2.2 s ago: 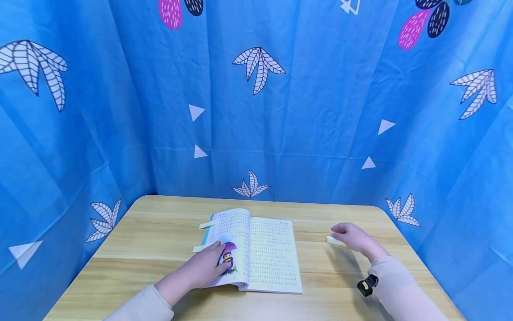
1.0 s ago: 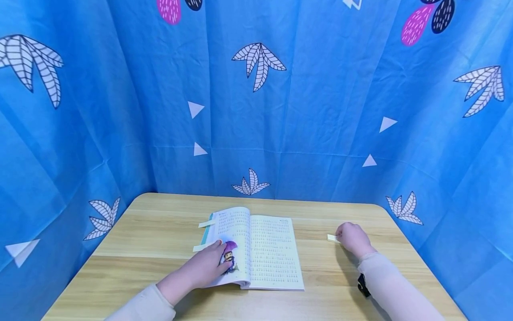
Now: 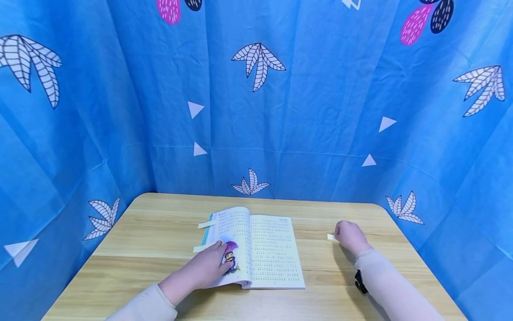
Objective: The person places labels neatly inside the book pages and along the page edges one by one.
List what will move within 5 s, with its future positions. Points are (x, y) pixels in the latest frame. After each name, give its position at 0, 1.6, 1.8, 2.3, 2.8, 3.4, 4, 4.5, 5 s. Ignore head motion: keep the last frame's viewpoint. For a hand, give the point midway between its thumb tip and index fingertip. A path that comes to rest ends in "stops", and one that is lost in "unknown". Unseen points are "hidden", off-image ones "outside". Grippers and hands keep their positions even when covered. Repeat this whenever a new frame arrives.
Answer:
pale yellow sticky label: (332, 237) (332, 235) (333, 234) (329, 230) (325, 229) (316, 227) (309, 228) (304, 228) (298, 230)
right hand: (335, 238) (333, 235) (332, 235) (327, 231) (322, 229) (313, 228) (306, 229) (301, 229) (295, 231)

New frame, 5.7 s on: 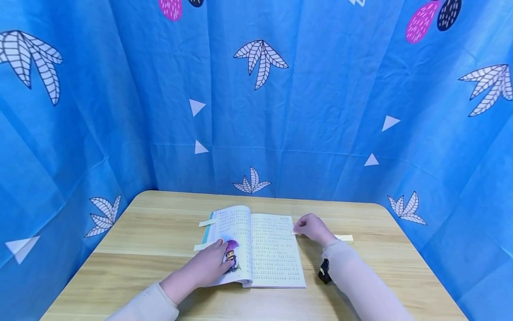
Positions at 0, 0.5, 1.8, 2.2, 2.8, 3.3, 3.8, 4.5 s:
right hand: (291, 232) (291, 233) (291, 234) (291, 233) (291, 233) (291, 232) (290, 228) (291, 217)

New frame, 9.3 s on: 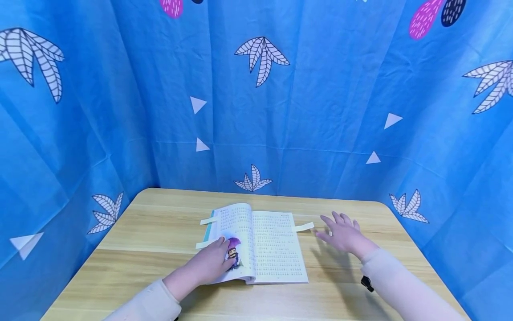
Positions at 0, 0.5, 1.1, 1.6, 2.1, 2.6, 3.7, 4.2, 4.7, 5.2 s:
right hand: (315, 226) (325, 227) (334, 235) stops

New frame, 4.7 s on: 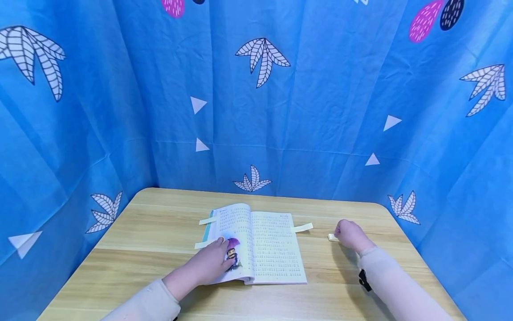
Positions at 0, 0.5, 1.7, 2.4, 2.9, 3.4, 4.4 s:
pale yellow sticky label: (333, 236) (333, 236) (333, 232) (329, 233) (324, 233) (319, 236) (309, 243)
right hand: (336, 238) (337, 235) (331, 232) (327, 234) (323, 233) (318, 237) (307, 243)

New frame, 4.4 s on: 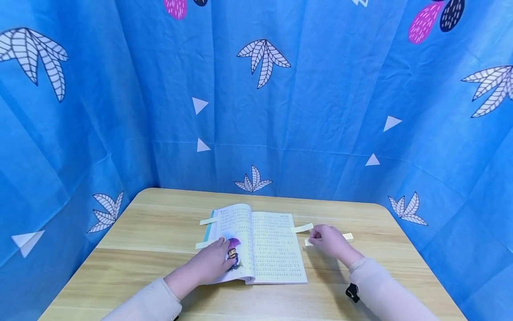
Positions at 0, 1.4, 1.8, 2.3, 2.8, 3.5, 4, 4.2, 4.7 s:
pale yellow sticky label: (309, 243) (302, 248) stops
right hand: (308, 243) (299, 249) stops

